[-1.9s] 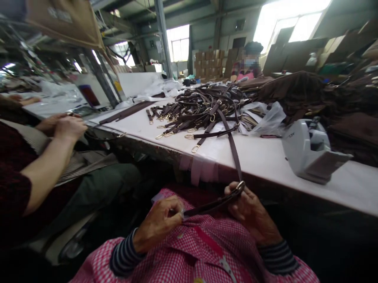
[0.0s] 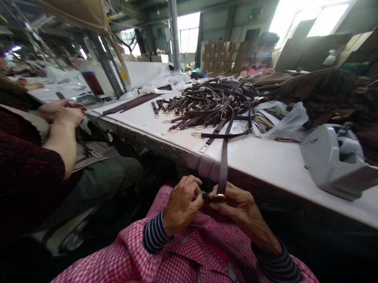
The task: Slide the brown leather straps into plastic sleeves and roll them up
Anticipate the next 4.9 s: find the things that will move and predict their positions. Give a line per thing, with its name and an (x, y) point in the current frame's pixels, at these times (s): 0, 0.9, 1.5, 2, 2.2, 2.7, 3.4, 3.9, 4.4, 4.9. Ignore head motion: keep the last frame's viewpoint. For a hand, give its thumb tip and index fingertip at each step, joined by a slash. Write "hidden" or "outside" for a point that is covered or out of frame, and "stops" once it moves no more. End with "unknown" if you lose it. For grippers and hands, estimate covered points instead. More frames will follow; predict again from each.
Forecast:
brown leather strap with gold buckle: (223, 180) (221, 178) (212, 171) (200, 169) (203, 172) (206, 177) (206, 180) (206, 183) (196, 183) (220, 176)
small clear plastic sleeve: (201, 196) (206, 198) (202, 200) (200, 201) (201, 202) hidden hidden hidden (203, 208) (219, 214)
left hand: (200, 194)/(201, 200) (203, 200)/(205, 204) (212, 189)/(204, 190) (206, 184)/(199, 185) (208, 188)/(201, 189) (207, 193)/(200, 194) (207, 197)/(203, 198) (206, 207)/(202, 203) unknown

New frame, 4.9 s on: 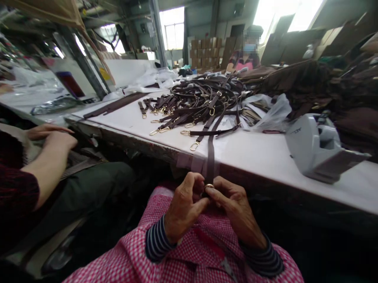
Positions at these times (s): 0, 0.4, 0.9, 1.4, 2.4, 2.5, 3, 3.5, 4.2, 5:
brown leather strap with gold buckle: (210, 172) (248, 185) (265, 193) (258, 187) (255, 185) (255, 185) (243, 189) (232, 190) (237, 190) (230, 188)
small clear plastic sleeve: (211, 210) (224, 213) (224, 208) (209, 205) (211, 210) (210, 207) (208, 204) (208, 204) (208, 204) hidden
left hand: (206, 197)/(203, 185) (233, 229)/(233, 218) (228, 218)/(225, 210) (214, 213)/(215, 206) (217, 206)/(213, 207) (214, 203)/(211, 202) (210, 204)/(210, 208) (208, 205)/(205, 209) (212, 205)/(209, 207) (208, 204)/(205, 203)
right hand: (207, 188)/(210, 194) (253, 200)/(250, 205) (253, 199)/(250, 203) (243, 195)/(242, 199) (238, 194)/(238, 197) (237, 194)/(237, 197) (229, 196)/(230, 201) (222, 198)/(224, 204) (226, 198)/(227, 203) (222, 198)/(224, 203)

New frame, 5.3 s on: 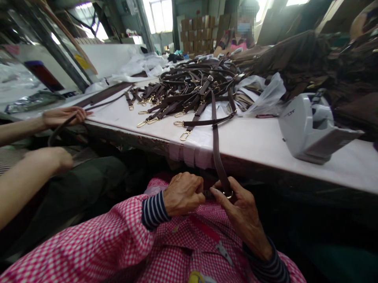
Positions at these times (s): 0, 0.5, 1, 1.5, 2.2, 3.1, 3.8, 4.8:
brown leather strap with gold buckle: (223, 178) (218, 178) (220, 180) (211, 184) (214, 182) (242, 174) (242, 173) (238, 173)
small clear plastic sleeve: hidden (201, 192) (196, 193) (196, 194) (198, 199) (203, 193) (206, 192) (210, 193)
left hand: (201, 195)/(199, 198) (200, 194)/(199, 196) (197, 197)/(195, 199) (194, 193)/(194, 197) (195, 200)/(195, 202) (204, 201)/(204, 191) (206, 193)/(204, 200) (212, 198)/(209, 203)
right hand: (213, 189)/(216, 193) (211, 191)/(212, 194) (208, 197)/(210, 194) (204, 202)/(207, 205) (204, 204)/(209, 204) (214, 190)/(215, 191) (213, 187)/(216, 193) (212, 188)/(213, 195)

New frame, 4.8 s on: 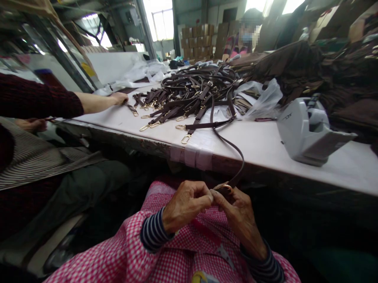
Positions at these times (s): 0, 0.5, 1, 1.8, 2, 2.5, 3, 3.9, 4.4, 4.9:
brown leather strap with gold buckle: (237, 175) (239, 173) (228, 175) (232, 177) (237, 175) (234, 173) (208, 168) (193, 176) (195, 183) (192, 182)
small clear plastic sleeve: (210, 194) (207, 195) (205, 196) (207, 197) (207, 192) hidden hidden (202, 196) (202, 201) (200, 198)
left hand: (213, 199)/(210, 204) (210, 197)/(205, 201) (207, 198)/(203, 204) (207, 199)/(206, 201) (209, 198)/(207, 201) (207, 193)/(205, 195) (210, 183)/(213, 185) (194, 187)/(199, 194) (203, 207)/(197, 198) (199, 205)/(195, 199)
right hand: (213, 190)/(213, 197) (214, 189)/(216, 197) (208, 195)/(211, 203) (211, 199)/(213, 200) (212, 192)/(213, 194) (211, 188)/(210, 195) (206, 192)/(202, 190) (204, 196)/(204, 207) (202, 203)/(205, 211) (201, 204)/(202, 210)

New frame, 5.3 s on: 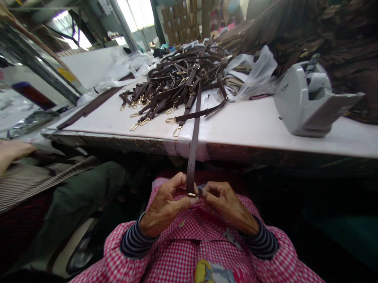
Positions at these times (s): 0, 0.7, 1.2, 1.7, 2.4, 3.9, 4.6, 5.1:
left hand: (200, 197)/(196, 192) (200, 198)/(197, 192) (199, 197)/(195, 192) (198, 197)/(195, 191) (199, 195)/(196, 190) (199, 194)/(197, 190) (202, 195)/(200, 191) (201, 189)/(198, 189)

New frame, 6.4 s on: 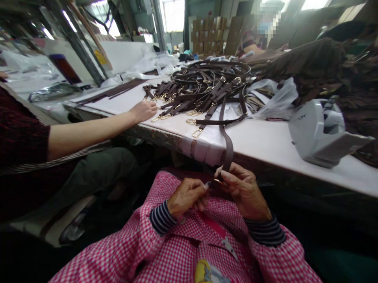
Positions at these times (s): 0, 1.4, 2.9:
brown leather strap with gold buckle: (228, 161) (218, 168) (218, 176)
left hand: (212, 186)/(208, 197) (207, 189)/(206, 194) (205, 190)/(204, 193)
right hand: (221, 171)/(221, 173) (218, 184)/(218, 188) (213, 193)/(208, 192)

